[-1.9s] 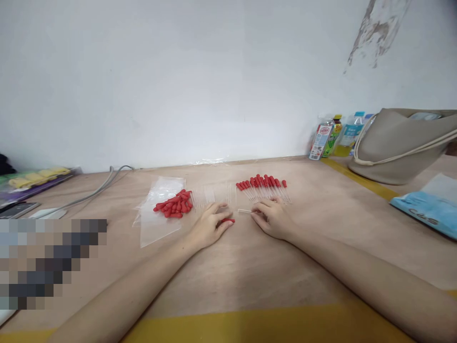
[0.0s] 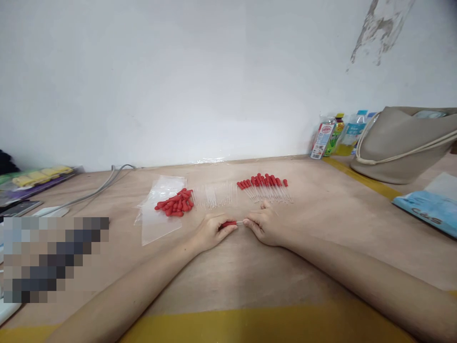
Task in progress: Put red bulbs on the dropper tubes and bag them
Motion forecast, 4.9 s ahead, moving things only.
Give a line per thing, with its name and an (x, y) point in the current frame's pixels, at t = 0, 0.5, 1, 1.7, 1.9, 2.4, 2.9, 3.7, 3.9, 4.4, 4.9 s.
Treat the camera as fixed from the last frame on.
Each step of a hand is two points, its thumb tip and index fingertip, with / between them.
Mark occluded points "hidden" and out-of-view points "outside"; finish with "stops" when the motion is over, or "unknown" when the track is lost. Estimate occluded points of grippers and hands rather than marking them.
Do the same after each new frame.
red rubber bulb: (229, 223) (245, 196) (258, 180) hidden hidden hidden hidden hidden hidden hidden hidden
clear dropper tube: (241, 222) (258, 203) (262, 189) hidden hidden hidden hidden hidden hidden hidden hidden
red rubber bulb: hidden hidden hidden hidden hidden hidden hidden (218, 211) (223, 208) (224, 209) (227, 215)
clear dropper tube: hidden hidden hidden hidden (244, 194) (245, 203) (245, 205) (244, 207) (242, 208) (239, 210) (239, 214)
left hand: (236, 226)/(237, 225) (231, 224)/(235, 211) (232, 224)/(239, 219) (232, 224)/(239, 221) (232, 224)/(239, 220) (202, 196)/(203, 193) (190, 190)/(187, 195) (225, 212)/(223, 212) (225, 211)/(224, 206) (227, 212)/(229, 211) (230, 217)/(232, 217)
right hand: (246, 220)/(251, 229) (261, 205)/(263, 212) (259, 185)/(262, 192) (239, 194)/(242, 196) (248, 195)/(248, 194) (256, 207)/(252, 206) (256, 207)/(251, 207) (254, 209)/(253, 210) (251, 209)/(250, 212) (248, 213)/(246, 215) (247, 213)/(244, 215)

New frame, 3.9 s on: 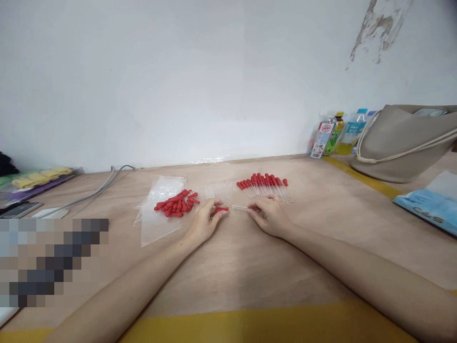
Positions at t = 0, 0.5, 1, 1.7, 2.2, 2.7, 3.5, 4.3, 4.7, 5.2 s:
red rubber bulb: (222, 209) (224, 209) (227, 215) (226, 217) (227, 217) (223, 209) (225, 212) (229, 221) (226, 214) (226, 216)
clear dropper tube: (241, 208) (238, 210) (239, 214) (238, 217) (238, 215) (240, 208) (237, 213) (240, 220) (239, 213) (239, 216)
left hand: (224, 211)/(223, 206) (226, 212)/(229, 212) (230, 218)/(232, 218) (228, 220)/(230, 216) (229, 218)/(231, 218) (225, 211)/(227, 207) (228, 214)/(230, 212) (235, 223)/(238, 218) (231, 219)/(233, 212) (232, 219)/(233, 214)
right hand: (250, 210)/(250, 212) (247, 213)/(245, 215) (247, 213)/(244, 215) (245, 216)/(247, 225) (249, 212)/(244, 214) (249, 208)/(246, 210) (244, 215)/(238, 216) (242, 217)/(240, 220) (246, 213)/(243, 214) (243, 217)/(245, 219)

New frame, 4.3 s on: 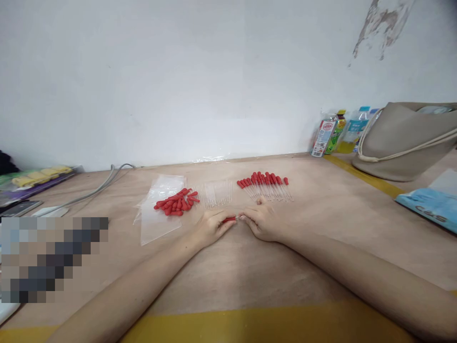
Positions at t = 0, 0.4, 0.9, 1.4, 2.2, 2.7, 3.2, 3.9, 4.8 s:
red rubber bulb: (229, 219) (227, 212) (227, 214) (249, 173) hidden hidden hidden hidden hidden
clear dropper tube: (241, 218) (240, 211) (239, 214) (255, 183) hidden hidden hidden hidden hidden
red rubber bulb: hidden hidden hidden hidden hidden hidden (195, 199) (224, 209) (229, 216)
clear dropper tube: hidden hidden hidden hidden hidden (235, 191) (242, 199) (241, 208) (240, 215)
left hand: (235, 221)/(238, 216) (231, 217)/(234, 210) (232, 217)/(233, 212) (227, 216)/(228, 215) (227, 216)/(228, 217) (211, 206)/(213, 206) (195, 200)/(199, 200) (227, 214)/(228, 211) (230, 217)/(234, 217)
right hand: (243, 216)/(241, 219) (247, 212)/(244, 212) (244, 215)/(245, 218) (254, 180)/(259, 190) (233, 188)/(238, 191) (238, 188)/(240, 188) (255, 206)/(248, 202) (253, 209)/(251, 210) (248, 216)/(245, 217)

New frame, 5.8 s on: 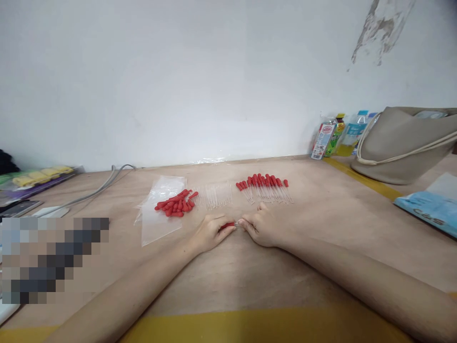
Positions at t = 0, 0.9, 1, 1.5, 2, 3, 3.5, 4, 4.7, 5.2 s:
red rubber bulb: (228, 225) (245, 178) (245, 180) hidden hidden hidden hidden hidden hidden hidden
clear dropper tube: (239, 223) (249, 187) (249, 189) hidden hidden hidden hidden hidden hidden hidden
red rubber bulb: hidden hidden hidden hidden hidden (220, 210) (224, 212) (225, 213) (229, 218) (227, 215)
clear dropper tube: hidden hidden hidden (233, 195) (237, 198) (241, 204) (236, 208) (236, 213) stops
left hand: (234, 226)/(236, 226) (229, 222)/(231, 222) (229, 222)/(231, 222) (229, 221)/(231, 223) (200, 197)/(200, 196) (222, 210)/(221, 210) (229, 215)/(226, 208) (229, 215)/(232, 214) (234, 221)/(236, 219) (232, 218)/(234, 212)
right hand: (241, 220)/(247, 231) (248, 183)/(251, 188) (248, 186)/(252, 189) (236, 190)/(240, 194) (240, 200)/(242, 204) (250, 207)/(249, 209) (248, 213)/(240, 209) (245, 217)/(239, 216) (245, 216)/(246, 220) (243, 217)/(243, 220)

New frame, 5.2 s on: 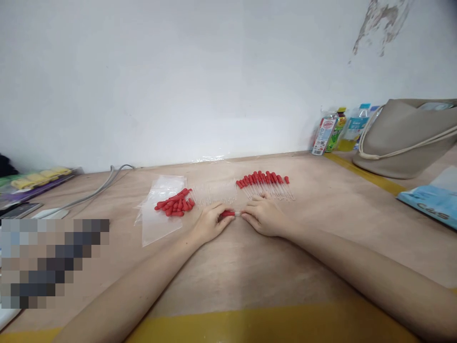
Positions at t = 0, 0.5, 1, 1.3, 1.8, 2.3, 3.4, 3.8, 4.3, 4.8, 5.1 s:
red rubber bulb: (228, 213) (251, 173) (246, 176) hidden hidden hidden hidden hidden hidden hidden hidden
clear dropper tube: (239, 213) (256, 183) hidden hidden hidden hidden hidden hidden hidden hidden hidden
red rubber bulb: hidden hidden hidden hidden hidden hidden hidden (227, 206) (230, 213) (231, 209) (231, 215)
clear dropper tube: hidden hidden hidden hidden hidden (242, 201) (240, 201) (246, 206) (244, 210) (243, 212) (242, 215)
left hand: (233, 216)/(235, 211) (234, 222)/(240, 218) (234, 221)/(240, 217) (234, 221)/(241, 218) (233, 221)/(240, 219) (204, 200)/(202, 199) (191, 196)/(187, 199) (223, 205)/(227, 204) (233, 214)/(236, 214) (233, 213)/(234, 212) (234, 218)/(236, 217)
right hand: (244, 215)/(244, 218) (254, 182)/(258, 191) (245, 184)/(252, 190) (238, 186)/(242, 190) (238, 188)/(238, 190) (243, 206)/(248, 208) (246, 204)/(247, 205) (255, 210)/(249, 209) (253, 213)/(249, 212) (250, 216)/(247, 215) (250, 217)/(245, 218)

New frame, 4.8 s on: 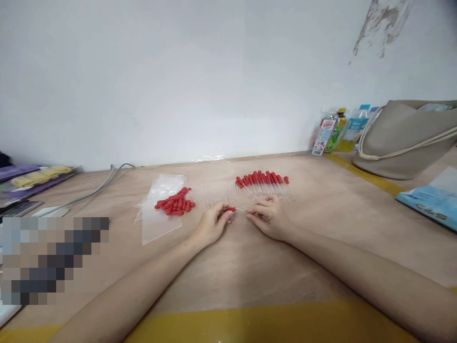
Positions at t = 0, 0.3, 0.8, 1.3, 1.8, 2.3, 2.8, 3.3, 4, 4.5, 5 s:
red rubber bulb: (231, 209) (230, 215) (231, 219) (231, 220) (246, 181) (247, 178) hidden hidden hidden hidden hidden
clear dropper tube: (242, 212) (242, 215) (243, 218) (243, 220) (258, 188) hidden hidden hidden hidden hidden hidden
clear dropper tube: hidden hidden hidden hidden hidden hidden hidden (231, 191) (247, 206) (245, 209) (241, 212)
left hand: (232, 212)/(234, 212) (234, 217)/(236, 217) (236, 223)/(237, 220) (237, 222)/(239, 220) (231, 221)/(234, 211) (231, 221)/(235, 217) (231, 221)/(234, 217) (225, 214)/(225, 213) (190, 200)/(187, 204) (226, 216)/(227, 214) (230, 215)/(233, 213)
right hand: (250, 215)/(246, 215) (249, 217)/(245, 218) (249, 217)/(246, 220) (246, 218)/(249, 226) (265, 189)/(264, 196) (249, 184)/(253, 186) (246, 182)/(253, 188) (236, 190)/(237, 191) (259, 211)/(262, 215) (253, 209)/(253, 211) (250, 213)/(250, 216)

